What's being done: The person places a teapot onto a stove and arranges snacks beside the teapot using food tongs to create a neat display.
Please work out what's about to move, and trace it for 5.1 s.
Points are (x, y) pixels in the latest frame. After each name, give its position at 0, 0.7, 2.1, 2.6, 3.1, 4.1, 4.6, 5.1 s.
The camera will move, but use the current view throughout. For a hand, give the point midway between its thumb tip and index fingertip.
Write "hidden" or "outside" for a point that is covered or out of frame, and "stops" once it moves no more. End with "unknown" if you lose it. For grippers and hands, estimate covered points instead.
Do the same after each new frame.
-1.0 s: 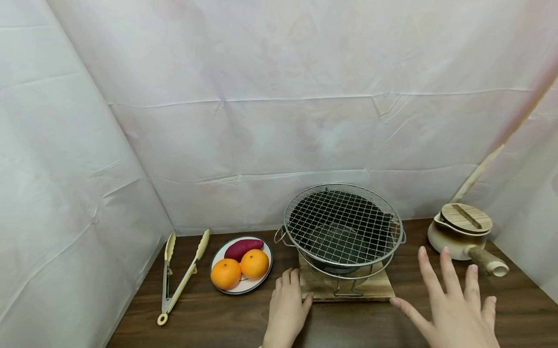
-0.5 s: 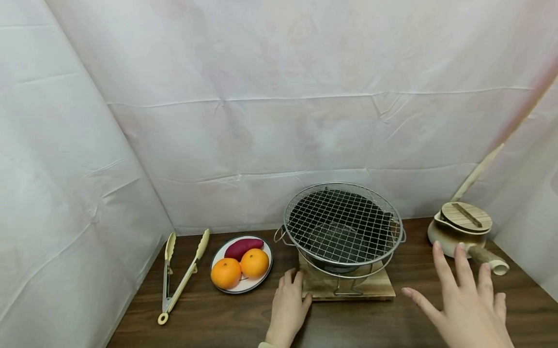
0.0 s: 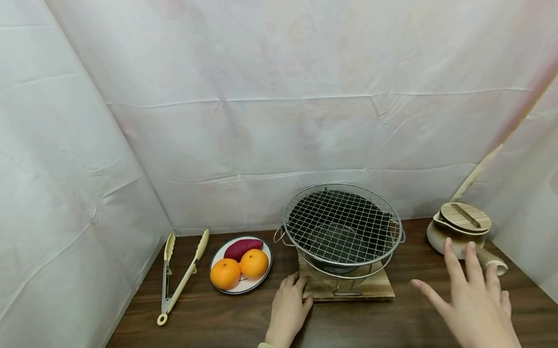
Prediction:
right hand: (434, 259) (448, 249) (475, 241) (481, 243) (483, 244) (477, 258) (476, 252) (477, 243)

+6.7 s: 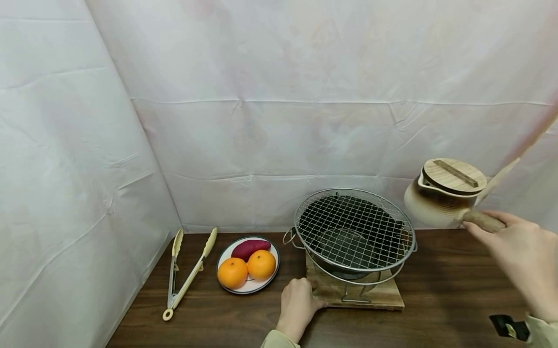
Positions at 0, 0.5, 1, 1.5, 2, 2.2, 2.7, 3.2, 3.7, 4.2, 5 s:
cream and brown ceramic teapot with wooden lid: (443, 195) (429, 194) (413, 194) (402, 195) (393, 196) (388, 196) (381, 196) stops
right hand: (476, 217) (461, 216) (442, 213) (432, 211) (423, 212) (417, 212) (409, 212) (406, 211) (408, 210) (410, 206) (439, 200)

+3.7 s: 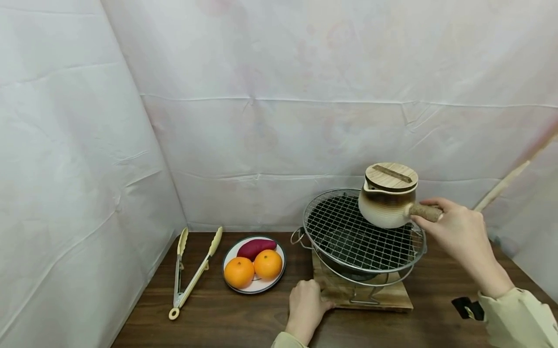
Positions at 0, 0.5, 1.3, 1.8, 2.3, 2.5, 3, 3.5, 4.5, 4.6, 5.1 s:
right hand: (420, 211) (422, 206) (453, 201) (464, 227) (459, 252) (452, 263) (434, 276) (422, 282) (403, 286) (402, 287) (398, 292)

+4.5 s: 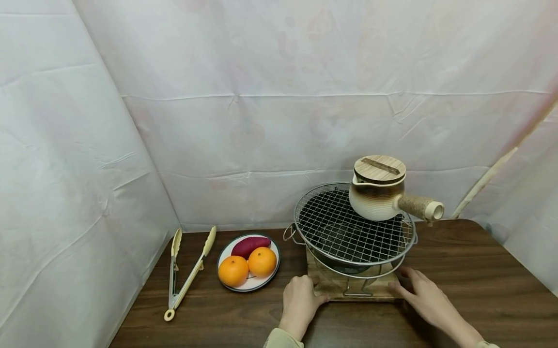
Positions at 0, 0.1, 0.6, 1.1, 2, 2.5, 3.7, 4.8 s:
left hand: (324, 296) (324, 296) (324, 296) (324, 296) (321, 294) (304, 290) (225, 285) (196, 275)
right hand: (395, 277) (394, 278) (391, 284) (388, 287) stops

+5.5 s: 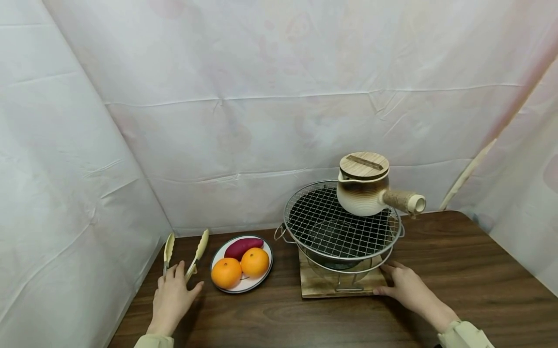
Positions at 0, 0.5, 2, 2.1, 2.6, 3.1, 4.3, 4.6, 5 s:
left hand: (188, 276) (187, 274) (177, 277) (176, 276) (174, 274) (173, 275) (174, 274) (175, 271) (178, 269)

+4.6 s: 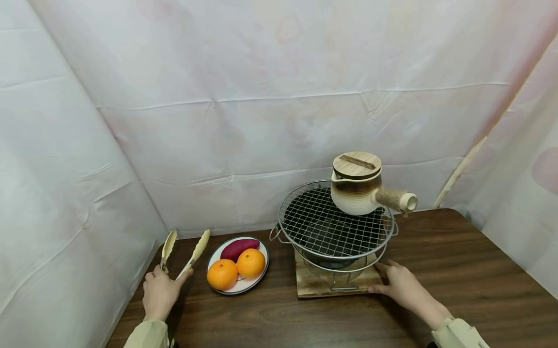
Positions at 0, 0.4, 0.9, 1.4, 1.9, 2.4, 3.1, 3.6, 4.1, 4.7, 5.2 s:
cream-tipped metal food tongs: (174, 271) (177, 272) (184, 281) (188, 294) (192, 301) (194, 303) (195, 306) (196, 307) (195, 305) (193, 292) (203, 274)
orange mandarin: (222, 275) (222, 275) (222, 275) (222, 275) (222, 275) (222, 275) (222, 275) (223, 275) (222, 271) (220, 257) (232, 240)
left hand: (171, 273) (174, 271) (178, 281) (182, 297) (187, 304) (189, 307) (191, 311) (193, 311) (191, 309) (188, 294) (200, 273)

